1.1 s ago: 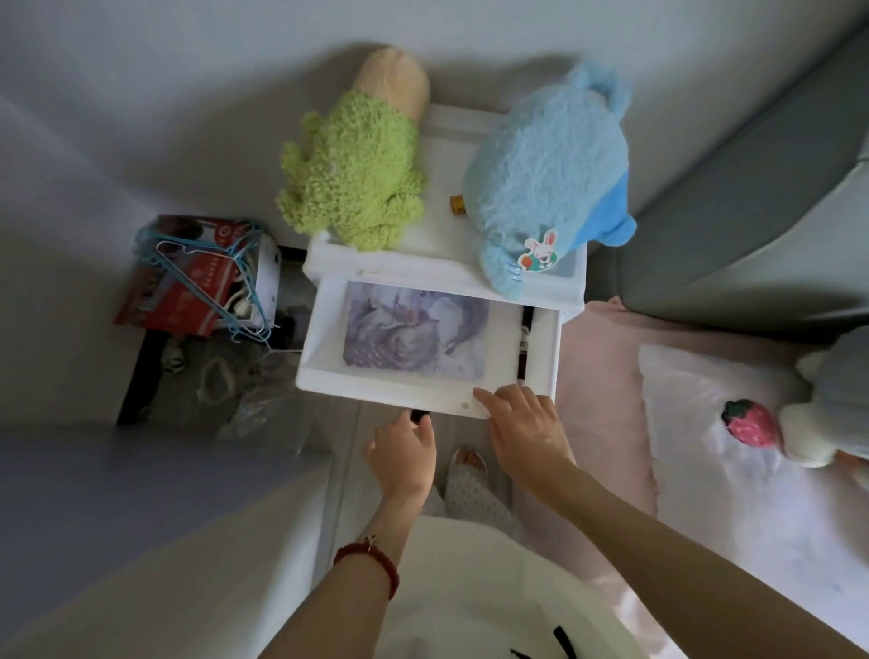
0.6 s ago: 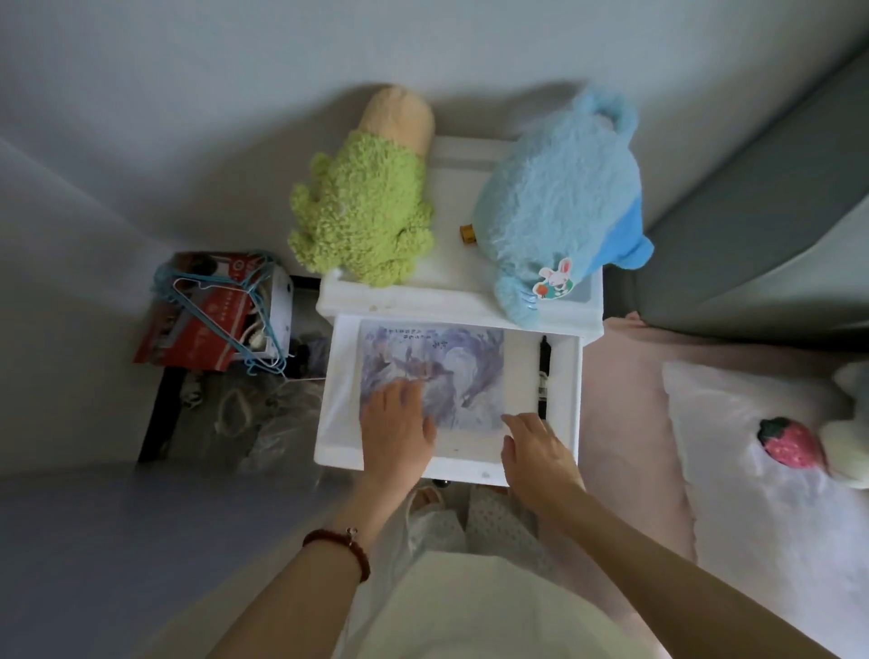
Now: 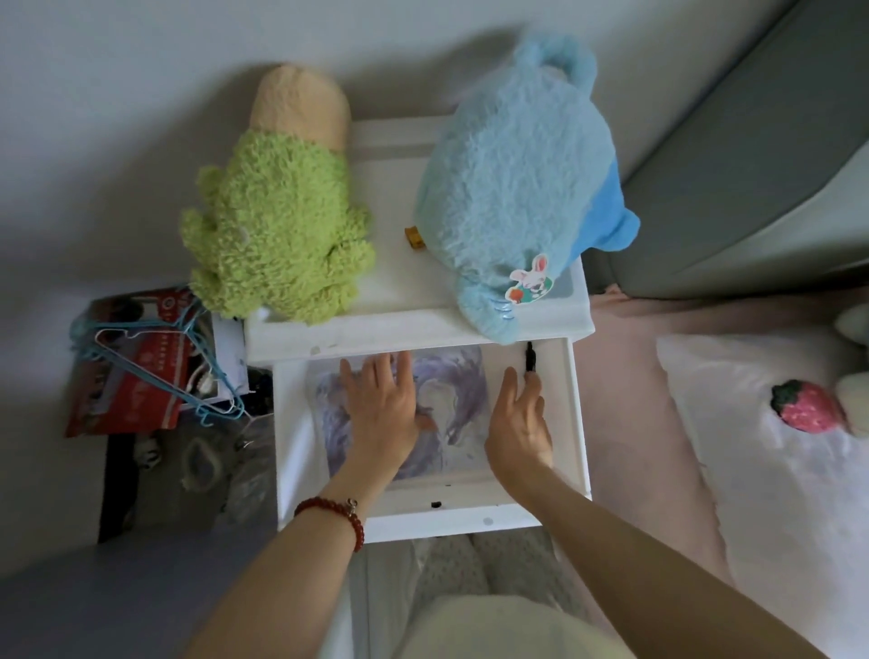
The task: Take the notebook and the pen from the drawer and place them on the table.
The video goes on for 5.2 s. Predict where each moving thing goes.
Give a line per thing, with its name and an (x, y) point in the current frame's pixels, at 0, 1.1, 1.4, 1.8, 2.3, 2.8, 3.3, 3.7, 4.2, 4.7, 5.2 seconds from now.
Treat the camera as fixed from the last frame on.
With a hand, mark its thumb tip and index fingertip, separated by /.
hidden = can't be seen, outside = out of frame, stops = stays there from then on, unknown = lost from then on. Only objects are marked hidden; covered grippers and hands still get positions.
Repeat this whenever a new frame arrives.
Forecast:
white plastic drawer: (432, 438) (432, 438) (432, 438) (432, 438) (435, 427) (415, 379) outside hidden hidden hidden hidden
purple patterned notebook: (403, 414) (411, 539) (403, 564) (288, 595) outside outside hidden hidden hidden hidden hidden
black pen: (531, 378) (501, 442) (491, 556) (392, 520) (103, 616) outside hidden hidden hidden hidden hidden
left hand: (439, 421)/(395, 360) (389, 497)/(414, 483) (408, 521)/(430, 503) (324, 488)/(355, 435) (155, 539)/(191, 479) outside/(175, 591) outside unknown
right hand: (507, 416)/(519, 366) (512, 425)/(486, 395) (475, 466)/(476, 430) (536, 390)/(514, 373) (505, 539)/(450, 527) (447, 386)/(405, 370) outside unknown

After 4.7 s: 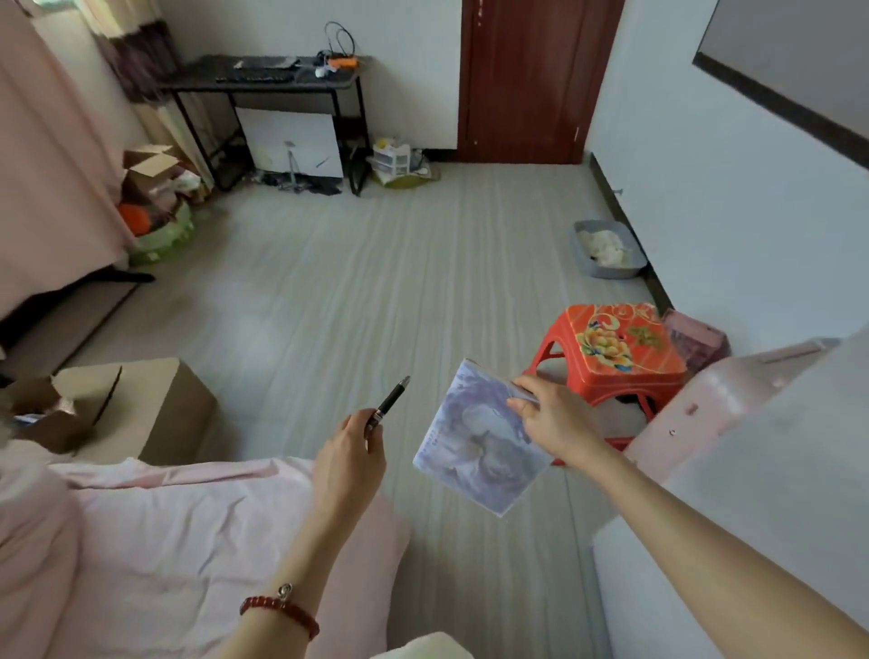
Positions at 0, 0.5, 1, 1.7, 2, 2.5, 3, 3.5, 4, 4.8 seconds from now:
purple patterned notebook: (486, 439) (377, 214) (314, 127) (227, 89) (210, 67) (169, 62) (165, 74) (174, 84) stops
black pen: (379, 414) (341, 203) (304, 116) (245, 64) (238, 54) (197, 48) (186, 70) (200, 64) (194, 76) (185, 77)
left hand: (368, 422)/(372, 420) (334, 211)/(340, 213) (302, 123)/(301, 119) (219, 79)/(214, 71) (198, 56)/(197, 55) (153, 50)/(154, 50) (152, 63)/(155, 66) (164, 74)/(166, 77) (174, 80)/(169, 78) (180, 83)/(179, 78)
right hand: (509, 396)/(510, 393) (391, 194)/(395, 191) (325, 112)/(324, 107) (257, 61)/(258, 61) (248, 55)/(249, 59) (205, 51)/(205, 58) (190, 68)/(195, 73) (201, 64)/(206, 67) (189, 77)/(194, 81) (182, 76)/(190, 78)

